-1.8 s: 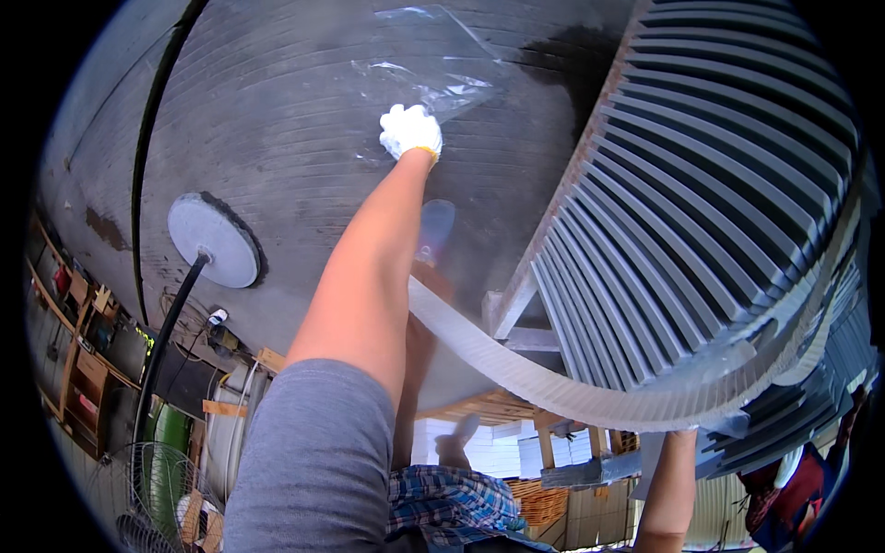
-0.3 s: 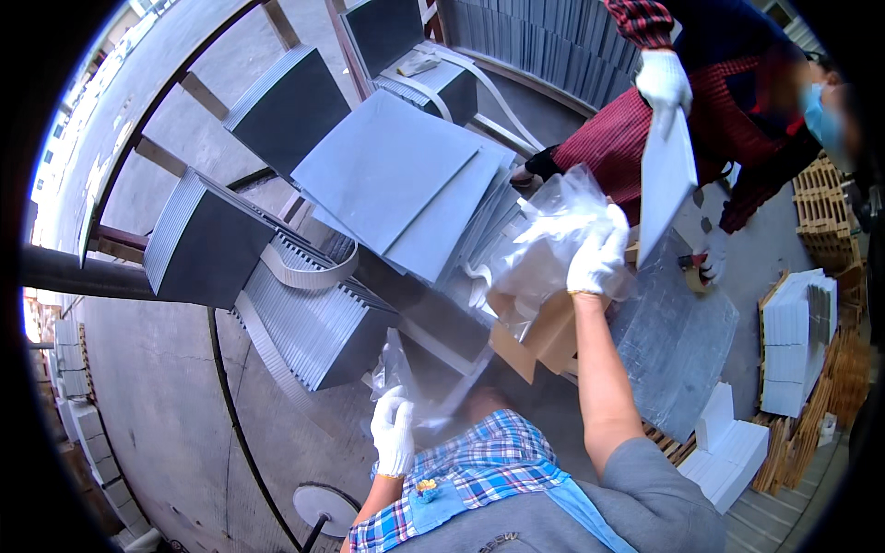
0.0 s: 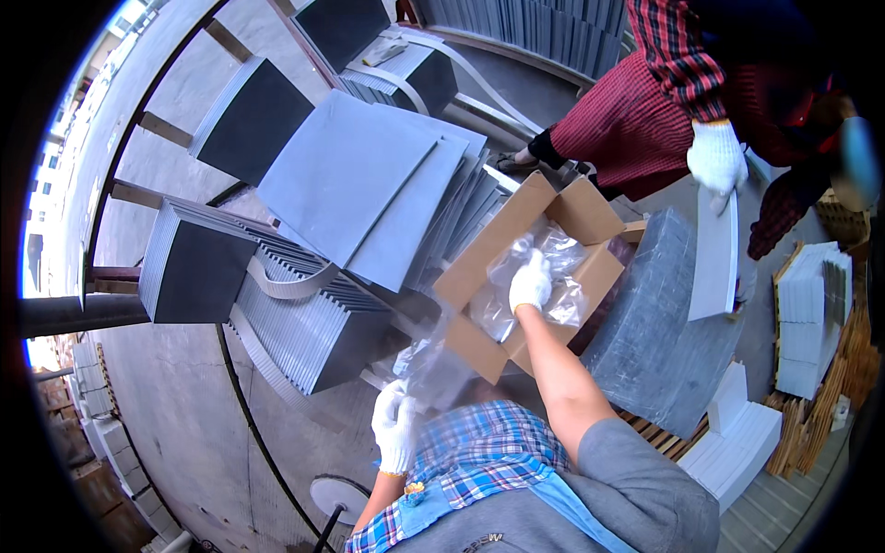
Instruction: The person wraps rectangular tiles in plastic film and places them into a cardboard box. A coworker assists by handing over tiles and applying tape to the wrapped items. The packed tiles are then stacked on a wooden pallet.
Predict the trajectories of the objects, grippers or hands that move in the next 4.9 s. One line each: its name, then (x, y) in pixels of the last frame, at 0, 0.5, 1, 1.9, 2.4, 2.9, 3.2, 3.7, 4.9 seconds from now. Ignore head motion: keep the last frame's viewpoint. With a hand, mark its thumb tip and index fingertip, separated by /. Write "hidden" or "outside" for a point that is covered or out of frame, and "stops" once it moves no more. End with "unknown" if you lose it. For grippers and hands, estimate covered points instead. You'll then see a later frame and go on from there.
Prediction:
clear plastic film sheet: (426, 371) (435, 365) (436, 362) (463, 362) (452, 386) (511, 389) (571, 377) (657, 328) (678, 295)
bunch of clear plastic film: (532, 279) (509, 272) (503, 279) stops
left hand: (407, 401)/(407, 396) (414, 409)/(412, 399) (418, 403)/(415, 391) (502, 386)/(503, 377) (490, 397)/(481, 377) (498, 352)/(489, 327) (560, 319)/(559, 318) (657, 295)/(662, 276) (658, 308)/(661, 258)
right hand: (526, 262)/(531, 252) (465, 318)/(466, 317) (491, 276)/(502, 243) (486, 369)/(497, 348) (535, 376)/(529, 371) (585, 380)/(584, 375) (631, 367)/(632, 362) (683, 299)/(678, 298) (718, 265)/(725, 257)

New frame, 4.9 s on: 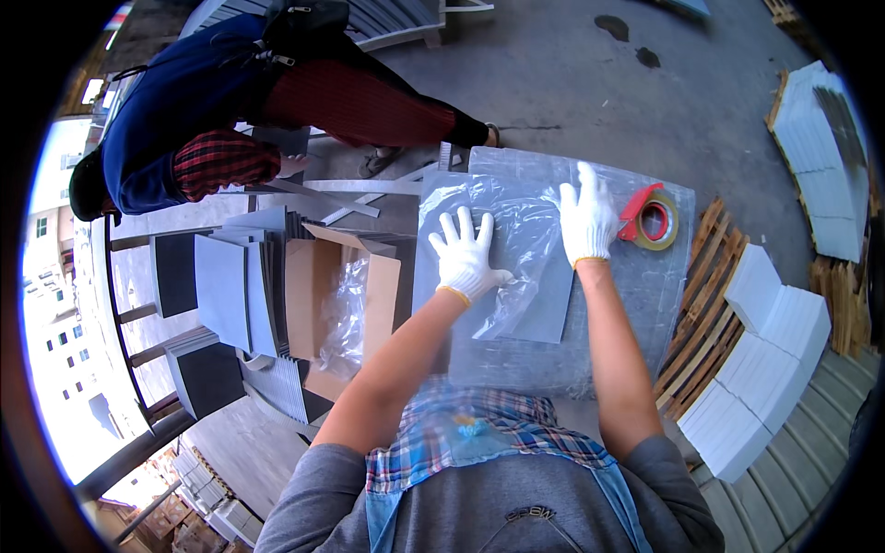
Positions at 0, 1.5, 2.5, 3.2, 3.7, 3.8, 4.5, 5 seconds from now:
clear plastic film sheet: (514, 256) (516, 247) (502, 249) (504, 246) (502, 254) (502, 255) (502, 256) (502, 269)
left hand: (505, 276)/(484, 215) (474, 291)/(471, 249) (423, 258)/(419, 258) (468, 258)/(464, 224) (475, 274)/(457, 214) (475, 270)/(454, 214) (447, 293)/(453, 219) (436, 303)/(430, 237)
right hand: (563, 187)/(576, 168) (492, 311)/(495, 262) (475, 314)/(482, 261) (472, 312)/(477, 261) (474, 346)/(459, 332) (473, 346)/(457, 331) (463, 334)/(459, 310) (520, 330)/(537, 296)

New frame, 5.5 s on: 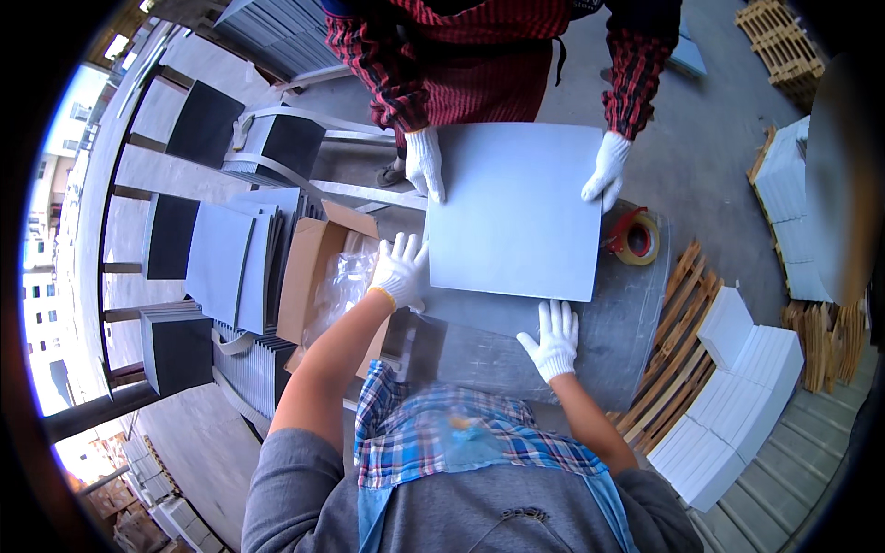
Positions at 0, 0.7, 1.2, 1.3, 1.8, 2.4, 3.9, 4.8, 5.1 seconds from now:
square grey stone tile: (220, 264) (220, 264) (220, 264) (220, 264) (220, 264) (223, 257) (252, 301) (360, 317) (456, 304)
left hand: (421, 306)/(423, 240) (391, 308)/(378, 281) (247, 318)/(244, 321) (243, 316)/(238, 322) (244, 309)/(241, 320) (238, 310)/(239, 322) (279, 360)/(283, 372) (316, 344)/(327, 354) (387, 303)/(393, 319)
right hand: (521, 336)/(545, 304) (547, 348)/(577, 329) (501, 342)/(518, 319) (473, 342)/(481, 315) (332, 294)/(323, 268) (303, 303)/(292, 283) (293, 273)/(305, 261) (450, 316)/(460, 325) (537, 333)/(531, 345)

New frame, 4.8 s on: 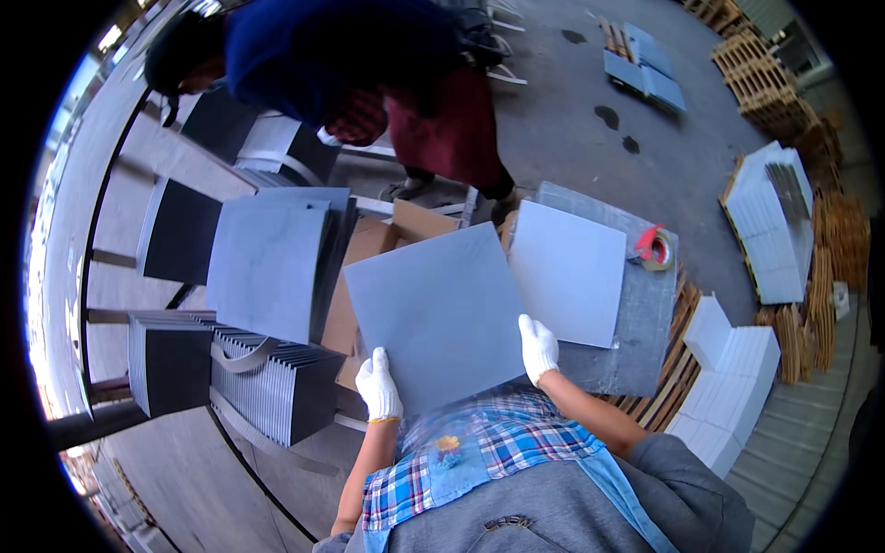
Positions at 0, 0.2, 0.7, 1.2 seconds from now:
square grey stone tile: (437, 318) (523, 306) (563, 279) (564, 278)
left hand: (380, 350)/(391, 360) (459, 306)/(459, 323) (511, 268)/(500, 290) (516, 277)/(496, 283)
right hand: (523, 315)/(523, 326) (587, 330)/(577, 343) (612, 309)/(611, 320) (587, 321)/(612, 304)

